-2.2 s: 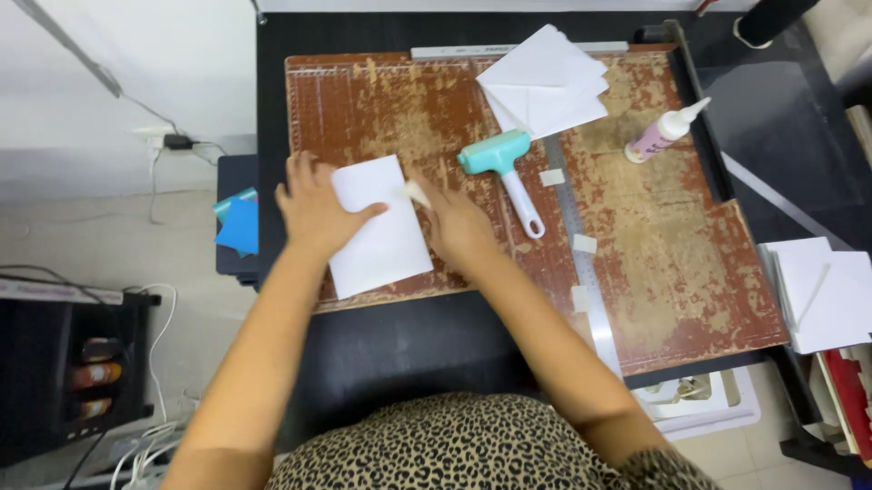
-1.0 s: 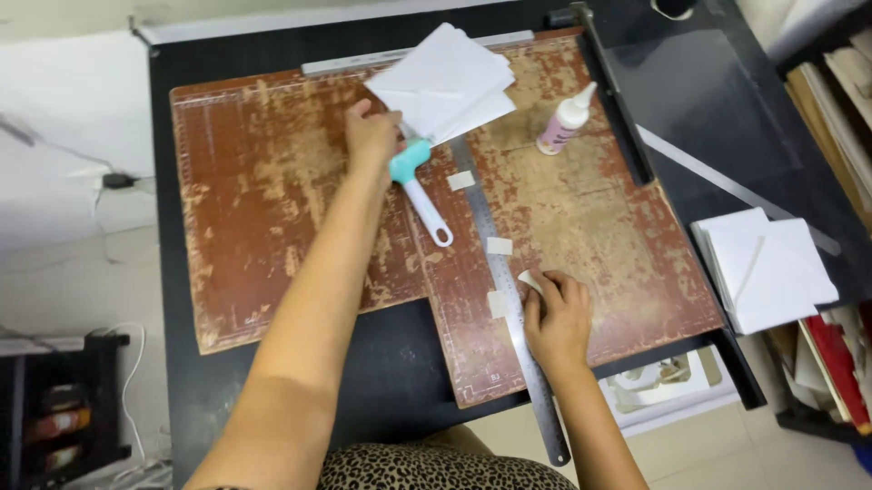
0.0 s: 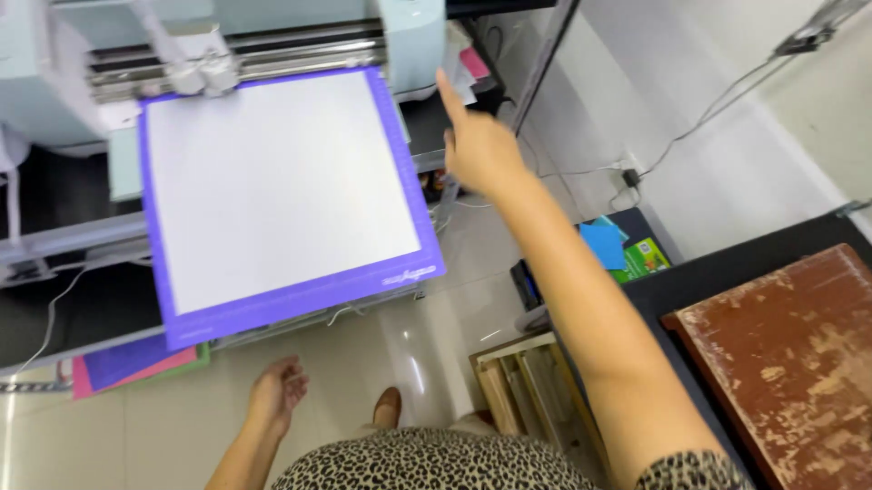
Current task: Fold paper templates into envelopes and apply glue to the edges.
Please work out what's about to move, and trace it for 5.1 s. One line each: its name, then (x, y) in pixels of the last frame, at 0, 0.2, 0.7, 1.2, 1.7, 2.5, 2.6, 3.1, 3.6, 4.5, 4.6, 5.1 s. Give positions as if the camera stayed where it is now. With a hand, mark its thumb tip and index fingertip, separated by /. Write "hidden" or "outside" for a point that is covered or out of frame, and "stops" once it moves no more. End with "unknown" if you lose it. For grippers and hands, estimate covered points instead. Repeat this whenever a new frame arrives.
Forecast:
purple cutting mat: (283, 201) (283, 201) (307, 201) (355, 268) (851, 338) (733, 348) (740, 347) (736, 337) (734, 331) (703, 305) (708, 312) (716, 309)
white envelope template: (279, 191) (279, 191) (296, 193) (351, 262) (510, 331) (821, 466) (817, 459) (807, 482) (820, 450) (848, 421) outside (812, 418)
white paper offcut frame: (402, 238) (402, 238) (406, 253) (486, 335) hidden hidden hidden (779, 426) (782, 326) (643, 330) (648, 342) (643, 345)
left hand: (293, 361)/(297, 357) (223, 351)/(233, 351) (151, 346)/(205, 331) (250, 273)/(267, 260) (768, 356)/(823, 355) (794, 461)/(753, 449) (786, 456)/(754, 449) (775, 440)/(749, 439) (789, 357)/(780, 364) (734, 304)/(732, 304) (739, 310)/(739, 312) (715, 312)/(721, 316)
right hand: (449, 133)/(443, 72) (423, 94)/(405, 13) (398, 95)/(401, 55) (491, 288)/(518, 241) (730, 383)/(785, 320) (807, 443)/(830, 460) (829, 461)/(852, 483) (760, 452)/(787, 471) (767, 433)/(779, 460) (813, 469)/outside (865, 487)/outside (765, 366)/(796, 360)

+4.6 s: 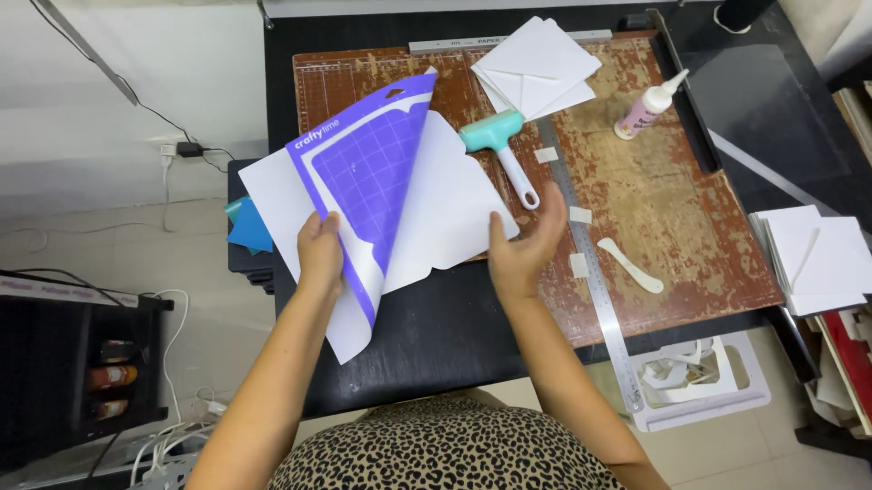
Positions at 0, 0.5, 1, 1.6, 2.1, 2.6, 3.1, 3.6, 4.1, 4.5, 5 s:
purple cutting mat: (343, 195) (342, 186) (316, 185) (245, 161) (88, 206) (244, 205) (350, 204) (345, 219) (295, 230) (357, 208) (364, 188)
white envelope template: (439, 204) (440, 203) (425, 204) (410, 202) (405, 202) (656, 201) (672, 250) (670, 243) stops
white paper offcut frame: (361, 261) (362, 271) (338, 286) (278, 286) (155, 347) (320, 286) (424, 247) (421, 260) (429, 179) (713, 177) outside
left hand: (331, 212)/(336, 204) (328, 236)/(336, 224) (289, 252)/(292, 241) (193, 226)/(192, 214) (34, 345)/(29, 333) unknown
right hand: (495, 211)/(551, 186) (393, 207)/(395, 171) (370, 214)/(387, 166) (368, 222)/(386, 166) (410, 301)/(385, 229) (718, 218)/(734, 208) (649, 224)/(717, 206) (308, 368)/(284, 296) (471, 143)/(420, 166) outside outside

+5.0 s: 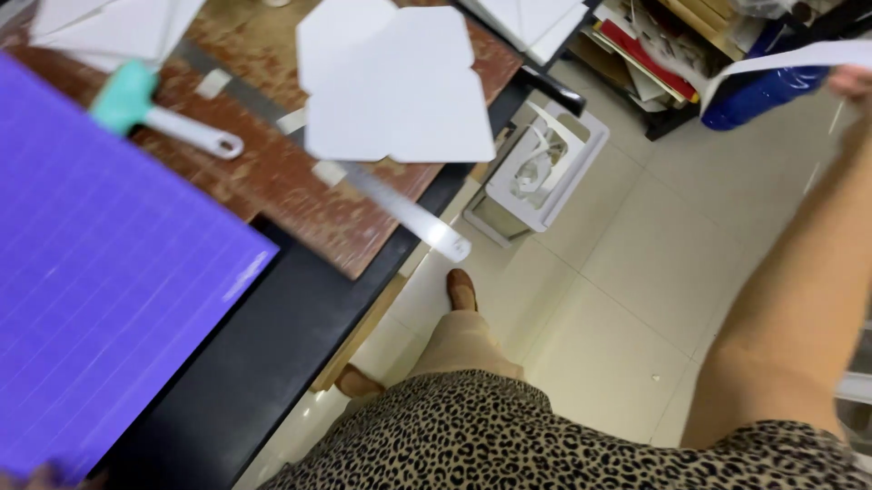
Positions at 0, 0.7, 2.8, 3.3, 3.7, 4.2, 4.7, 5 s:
purple cutting mat: (89, 272) hidden hidden hidden hidden (43, 292) stops
white paper offcut frame: (797, 57) (571, 200) (541, 162) (541, 162) (541, 162) (541, 162) hidden hidden
clear plastic sheet: outside outside outside outside outside outside (315, 48) (237, 399)
left hand: (138, 461)/(97, 461) (597, 171)/(579, 198) outside outside outside outside (192, 483)/(171, 483) outside
right hand: (839, 83)/(833, 90) (625, 186)/(629, 176) unknown

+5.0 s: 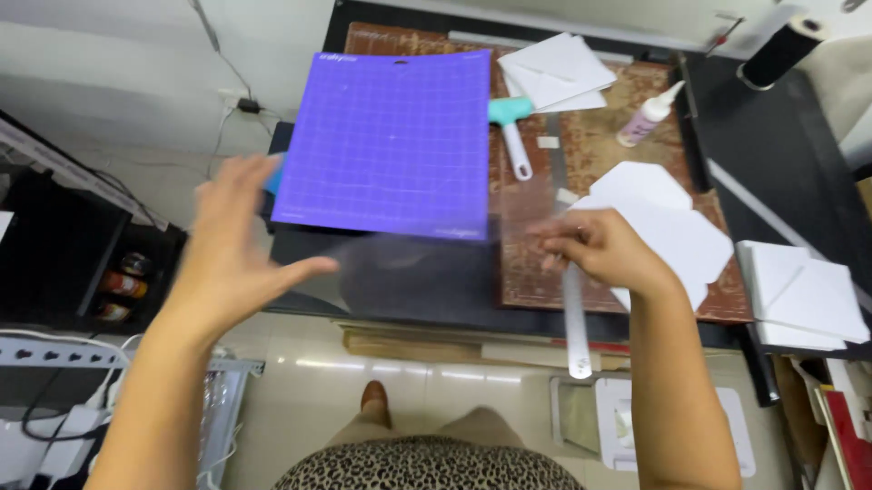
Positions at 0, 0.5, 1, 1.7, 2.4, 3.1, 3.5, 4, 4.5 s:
purple cutting mat: (391, 140) (391, 140) (391, 140) (391, 140) (391, 140) (391, 140) (391, 140) (317, 154) (260, 391)
clear plastic sheet: (436, 259) (405, 149) (386, 147) (390, 149) (388, 146) (387, 140) (387, 140) (306, 152) (243, 410)
left hand: (344, 268)/(279, 161) (263, 125)/(275, 127) (303, 115)/(302, 121) (311, 125)/(307, 128) (314, 126)/(299, 122) (387, 143)/(382, 116) (329, 132)/(331, 109) (229, 195)/(224, 180) outside
right hand: (545, 243)/(530, 232) (533, 237)/(535, 177) (472, 167)/(480, 149) (471, 171)/(482, 149) (470, 171)/(489, 139) (408, 190)/(410, 166) (381, 103)/(395, 80) (325, 172)/(316, 122) (299, 294)/(286, 295)

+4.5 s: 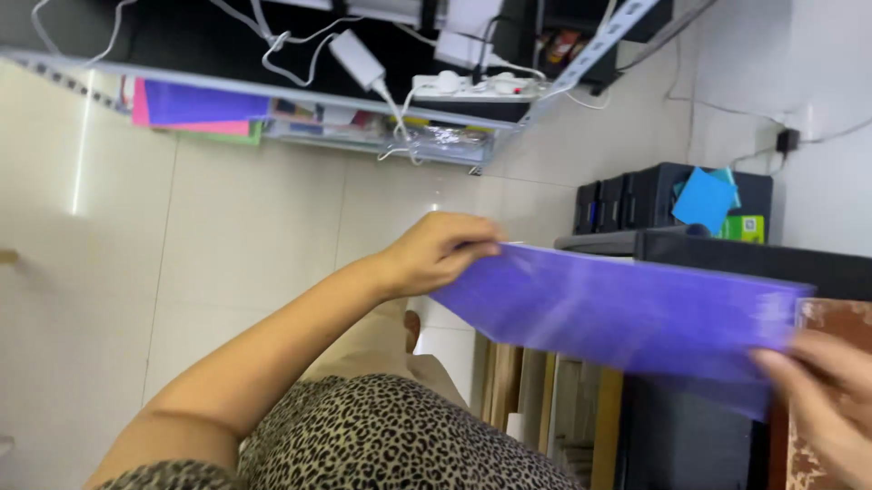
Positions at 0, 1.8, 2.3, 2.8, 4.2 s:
purple cutting mat: (620, 313) (212, 106) (204, 111) (204, 111) hidden
clear plastic sheet: (620, 313) (211, 106) (204, 111) (204, 111) hidden
right hand: (745, 360)/(744, 345) (261, 118)/(261, 124) (328, 259)/(336, 258) (369, 439)/(377, 424) outside

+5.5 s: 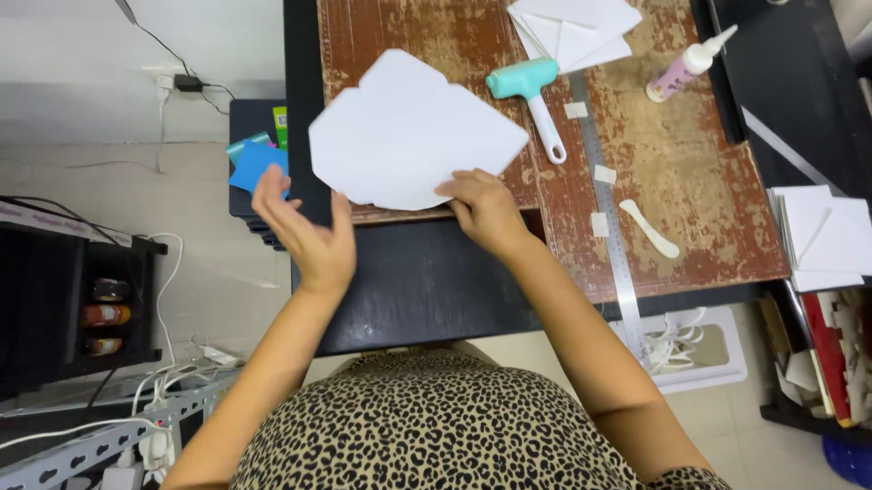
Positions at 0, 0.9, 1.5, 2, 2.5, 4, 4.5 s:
white envelope template: (409, 136) (451, 121) (435, 111) (443, 115) (437, 104) (432, 105) (455, 106)
left hand: (339, 191)/(274, 168) (423, 163)/(432, 106) (419, 142)/(418, 109) (445, 137)/(445, 117) (408, 135)/(417, 109) (427, 122)/(432, 126) (439, 115)/(437, 122)
right hand: (452, 199)/(438, 192) (469, 147)/(471, 110) (468, 118)/(464, 106) (464, 121)/(464, 119) (458, 124)/(459, 91) (442, 115)/(440, 117) (477, 105)/(478, 106)

